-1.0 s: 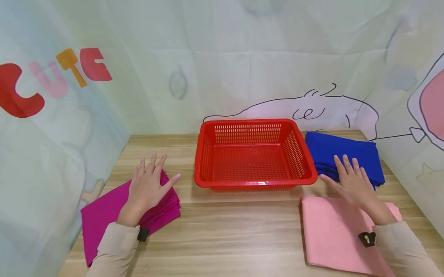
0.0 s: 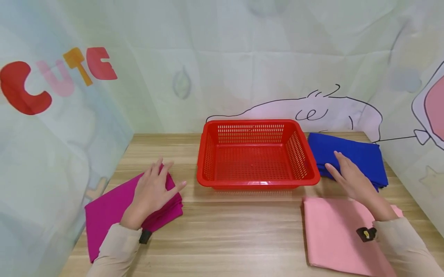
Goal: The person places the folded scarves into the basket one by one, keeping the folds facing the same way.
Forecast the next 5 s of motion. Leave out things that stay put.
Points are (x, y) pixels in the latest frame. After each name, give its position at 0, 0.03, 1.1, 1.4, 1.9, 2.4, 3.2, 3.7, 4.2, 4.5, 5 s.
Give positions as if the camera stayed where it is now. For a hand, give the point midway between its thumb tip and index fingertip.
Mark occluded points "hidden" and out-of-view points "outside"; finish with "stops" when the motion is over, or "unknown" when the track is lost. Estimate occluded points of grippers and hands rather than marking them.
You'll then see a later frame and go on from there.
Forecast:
left hand: (171, 172) (171, 173) (173, 199) (172, 202) (171, 204) (169, 204) (167, 201) (168, 201) (167, 202) (168, 203) (169, 205)
right hand: (320, 158) (319, 158) (304, 150) (300, 149) (299, 147) stops

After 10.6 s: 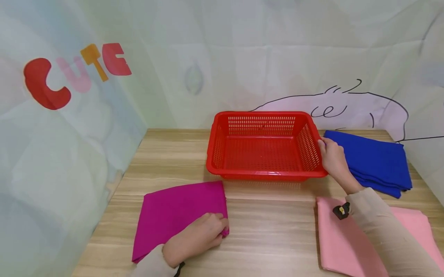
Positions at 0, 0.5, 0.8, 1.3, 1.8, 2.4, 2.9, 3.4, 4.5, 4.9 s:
magenta folded scarf: (182, 217) (184, 218) (187, 218) (187, 219) (189, 220) (195, 222) (199, 223) (203, 223) (211, 224) (214, 225)
left hand: (216, 232) (219, 233) (220, 233) (220, 233) (223, 235) (229, 238) (233, 241) (239, 242) (246, 245) (248, 244)

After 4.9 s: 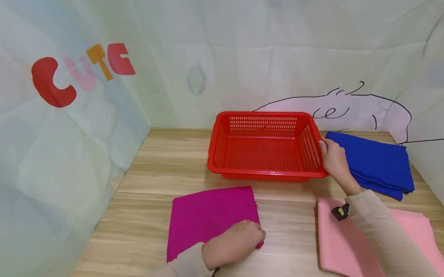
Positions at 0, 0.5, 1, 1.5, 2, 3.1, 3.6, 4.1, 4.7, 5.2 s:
magenta folded scarf: (214, 223) (218, 224) (222, 225) (226, 225) (230, 226) (239, 229) stops
left hand: (247, 242) (250, 244) (254, 245) (261, 251) (263, 252) (274, 266) (275, 265) (283, 267) (281, 255) (265, 227)
right hand: (311, 139) (311, 139) (310, 139) (311, 139) (311, 139) (310, 139) (310, 140) (311, 140) (319, 141) (331, 149)

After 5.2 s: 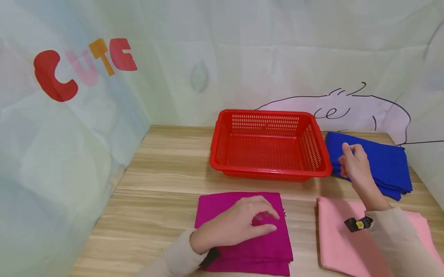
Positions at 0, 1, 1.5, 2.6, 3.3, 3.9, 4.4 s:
left hand: (268, 223) (218, 193) (199, 191) (194, 211) (197, 215) stops
right hand: (333, 149) (311, 175) (286, 194) (272, 211) (273, 216) stops

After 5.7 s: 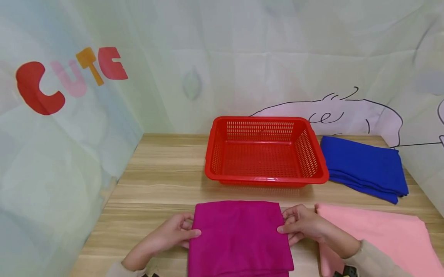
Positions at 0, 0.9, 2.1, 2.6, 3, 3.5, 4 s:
magenta folded scarf: (240, 238) (243, 234) (252, 226) (252, 221) (253, 218) (255, 218) (257, 212)
left hand: (195, 226) (196, 221) (202, 211) (203, 204) (204, 201) (204, 201) (205, 195)
right hand: (270, 225) (274, 221) (287, 214) (289, 208) (292, 205) (294, 204) (298, 199)

